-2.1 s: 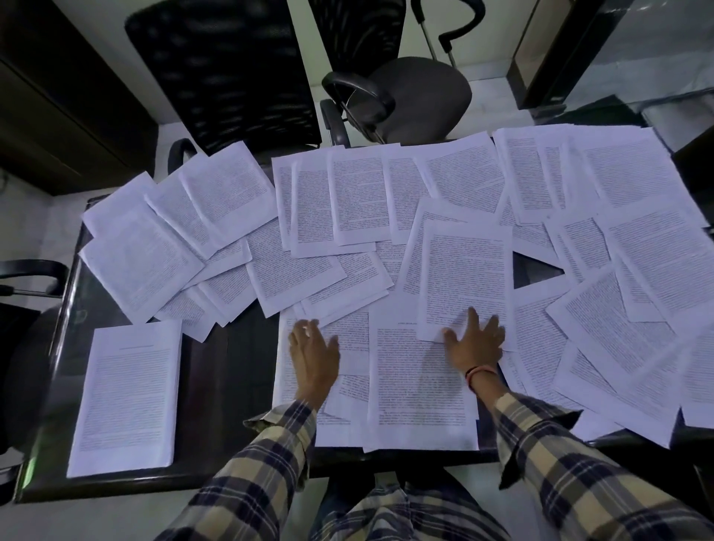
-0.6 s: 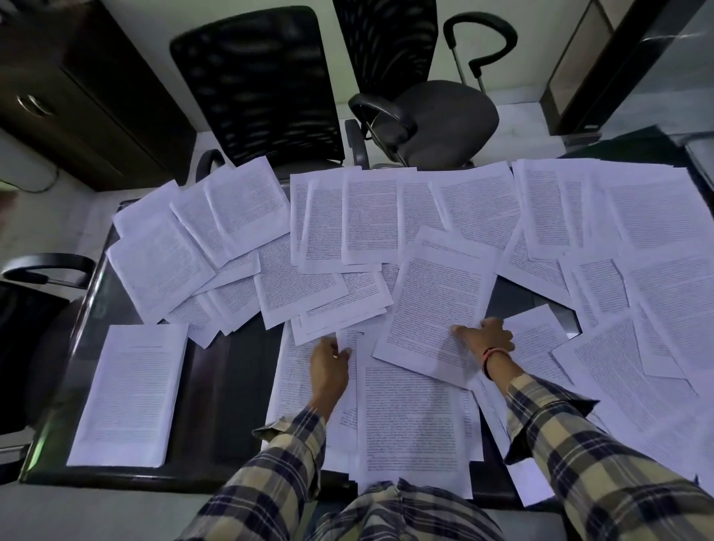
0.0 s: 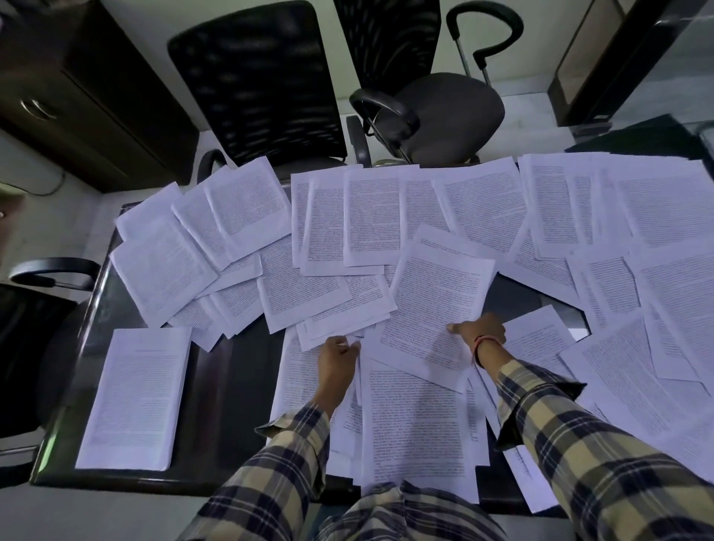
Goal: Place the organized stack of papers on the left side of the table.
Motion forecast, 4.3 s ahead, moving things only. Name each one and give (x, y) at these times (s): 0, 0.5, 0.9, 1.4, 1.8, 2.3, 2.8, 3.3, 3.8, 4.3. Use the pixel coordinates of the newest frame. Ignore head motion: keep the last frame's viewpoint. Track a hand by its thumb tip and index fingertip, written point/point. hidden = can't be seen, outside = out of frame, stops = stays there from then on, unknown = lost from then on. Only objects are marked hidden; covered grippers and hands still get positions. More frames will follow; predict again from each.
stack of printed papers: (422, 357) (429, 358) (427, 369) (419, 377) (419, 384) (417, 381) (414, 383) (417, 385) (407, 390) (406, 389)
left hand: (356, 342)/(348, 354) (357, 360)/(355, 363) (360, 386)/(352, 388) (350, 380)/(354, 375) (357, 382)/(358, 387) (354, 360)/(348, 374) (358, 354)/(351, 370) (352, 348)/(339, 360) (372, 359)/(346, 368) (308, 376)/(292, 368)
right hand: (441, 328)/(471, 332) (480, 313)/(481, 317) (479, 347)/(487, 353) (467, 357)/(472, 359) (462, 355)/(476, 361) (465, 344)/(480, 349) (468, 354)/(479, 359) (443, 344)/(464, 347) (422, 367)/(434, 363) (426, 372)/(432, 367)

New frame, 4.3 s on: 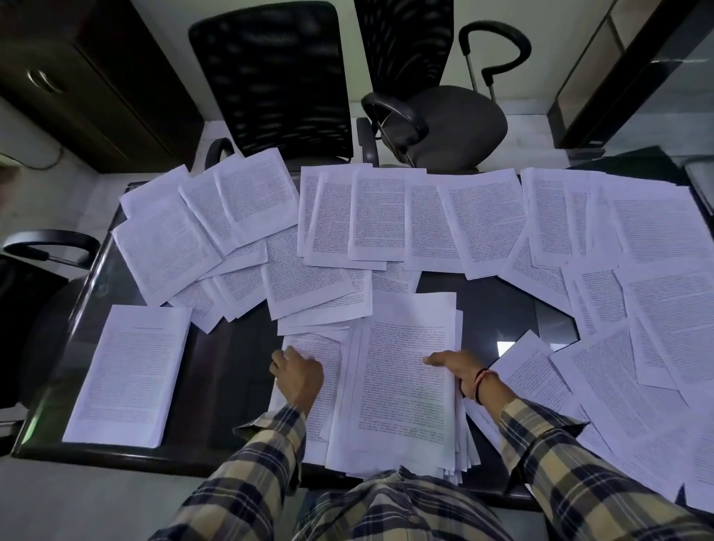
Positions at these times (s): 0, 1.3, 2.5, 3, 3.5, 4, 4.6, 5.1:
stack of printed papers: (402, 382) (400, 384) (401, 379) (420, 369) (419, 368) (406, 374) (412, 374) (412, 379)
left hand: (307, 363)/(291, 355) (329, 367)/(321, 367) (342, 358)/(340, 355) (300, 356)/(299, 351) (262, 359)/(274, 359) (369, 349)/(367, 345) (362, 335)/(362, 338) (353, 356)/(340, 353)
right hand: (423, 365)/(428, 362) (440, 364)/(440, 356) (444, 355)/(446, 347) (465, 352)/(466, 344) (461, 349)/(467, 350) (459, 348)/(456, 343) (460, 339)/(458, 340) (461, 340)/(457, 342)

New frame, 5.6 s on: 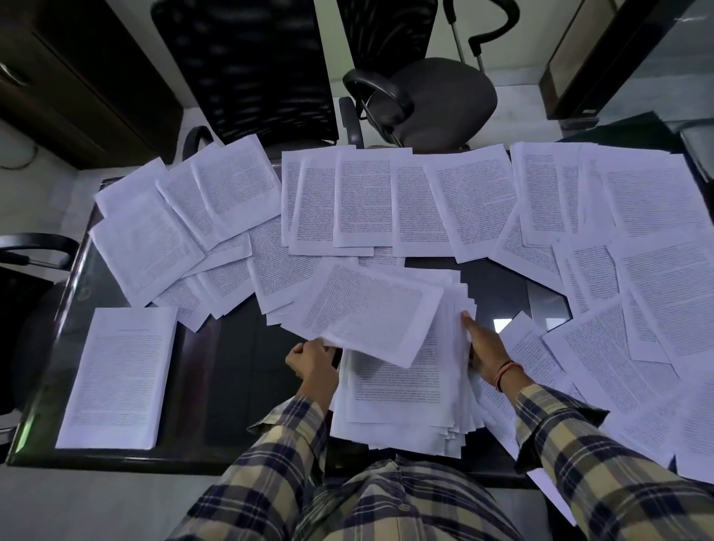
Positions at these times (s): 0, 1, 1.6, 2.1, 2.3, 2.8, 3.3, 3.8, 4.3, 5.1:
stack of printed papers: (404, 370) (407, 356) (419, 360) (438, 353) (444, 357) (434, 323) (382, 281) (378, 289) (382, 298) (381, 292)
loose printed sheet: hidden hidden (349, 317) (350, 300) (336, 316) (279, 392) stops
left hand: (324, 347)/(313, 343) (332, 337)/(321, 340) (386, 351)/(368, 346) (370, 312)/(374, 320) (329, 333)/(328, 335) (356, 312)/(336, 295) (340, 290)/(323, 286) (346, 297)/(333, 279) (322, 252)/(324, 262) (310, 252)/(320, 252)
right hand: (465, 313)/(460, 333) (450, 329)/(455, 337) (424, 328)/(457, 330) (464, 344)/(460, 326) (473, 349)/(468, 327) (464, 323)/(464, 294) (414, 296)/(421, 274) (399, 305)/(408, 280) (447, 256)/(433, 269) (447, 249)/(429, 256)

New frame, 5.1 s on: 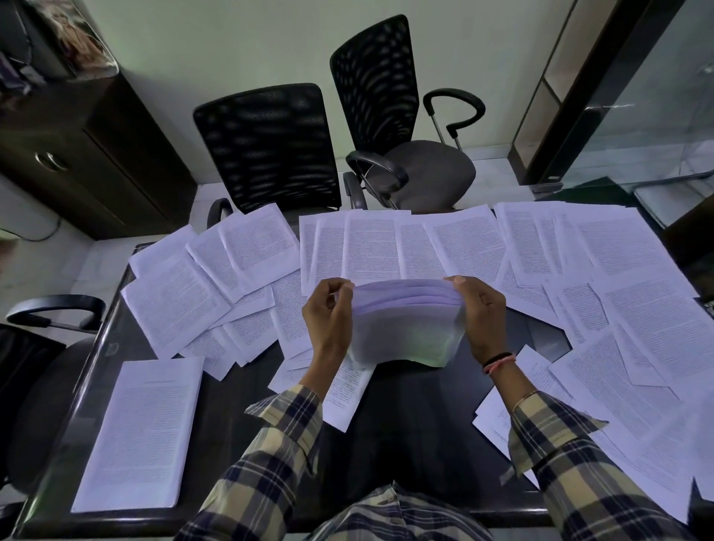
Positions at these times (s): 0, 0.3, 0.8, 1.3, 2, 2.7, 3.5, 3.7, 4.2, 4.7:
stack of printed papers: (406, 321) (406, 318) (410, 319) (406, 340) (407, 338) (399, 308) (398, 274) (400, 273) (405, 278) (400, 267)
left hand: (345, 290)/(353, 289) (344, 277)/(353, 289) (418, 317)/(391, 265) (385, 320)/(386, 293) (372, 350)/(347, 321) (375, 299)/(339, 270) (356, 245)/(360, 261) (358, 243)/(358, 249) (395, 263)/(382, 244) (343, 251)/(341, 247)
right hand: (459, 283)/(444, 289) (460, 282)/(446, 279) (432, 321)/(438, 312) (430, 317)/(428, 317) (449, 321)/(465, 330) (421, 303)/(424, 296) (438, 260)/(436, 256) (442, 251)/(433, 256) (430, 275)/(426, 271) (466, 288)/(471, 287)

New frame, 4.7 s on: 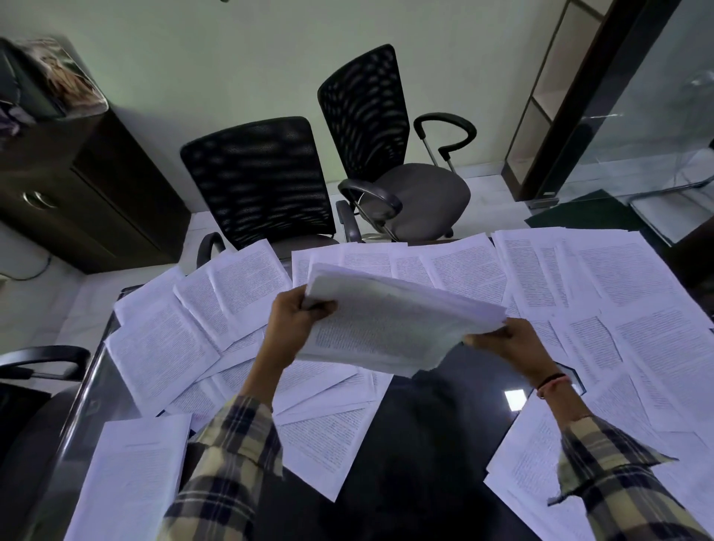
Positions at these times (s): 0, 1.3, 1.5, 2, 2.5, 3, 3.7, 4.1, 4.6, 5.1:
stack of printed papers: (396, 320) (399, 353) (399, 357) (401, 353) (405, 354) (394, 360) (425, 361) (429, 363) stops
left hand: (334, 306)/(331, 302) (342, 337)/(344, 343) (342, 332)/(342, 342) (366, 343)/(344, 329) (372, 355)/(367, 339) (326, 342)/(316, 336) (401, 363)/(395, 363) (382, 331)/(382, 341) (374, 332)/(378, 340) (419, 348)/(415, 345)
right hand: (468, 340)/(474, 339) (450, 344)/(446, 337) (458, 331)/(450, 331) (439, 357)/(445, 340) (440, 353)/(440, 340) (413, 339)/(399, 334) (446, 362)/(448, 354) (468, 333)/(457, 336) (463, 334)/(457, 333) (448, 355)/(442, 346)

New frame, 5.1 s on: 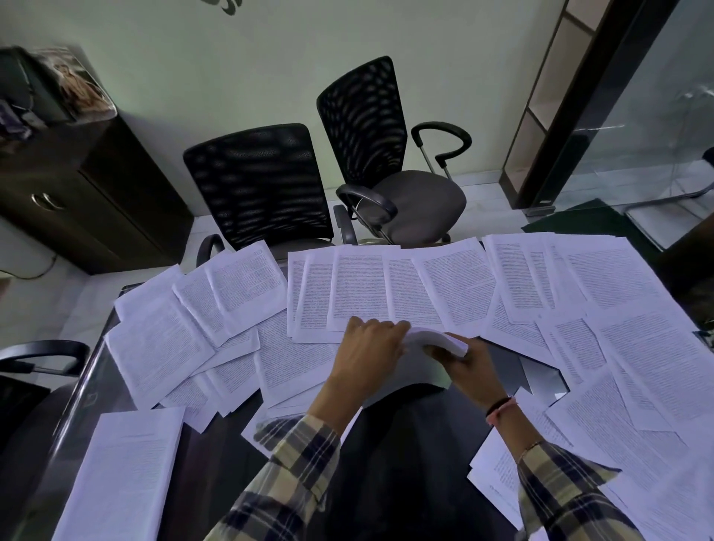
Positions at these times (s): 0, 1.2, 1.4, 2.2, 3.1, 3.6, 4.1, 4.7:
stack of printed papers: (411, 359) (429, 370) (428, 371) (414, 379) (411, 364) (400, 361) (298, 387) (109, 488)
left hand: (401, 341)/(398, 338) (382, 364)/(382, 368) (376, 358)/(379, 367) (380, 381)/(384, 377) (384, 360)/(377, 353) (363, 382)/(359, 385) (244, 382)/(253, 401) (60, 485)/(38, 505)
right hand: (430, 349)/(423, 339) (478, 364)/(472, 357) (479, 363)/(470, 357) (428, 368)/(419, 372) (436, 364)/(434, 349) (435, 370)/(433, 373) (337, 372)/(328, 374) (157, 472)/(156, 477)

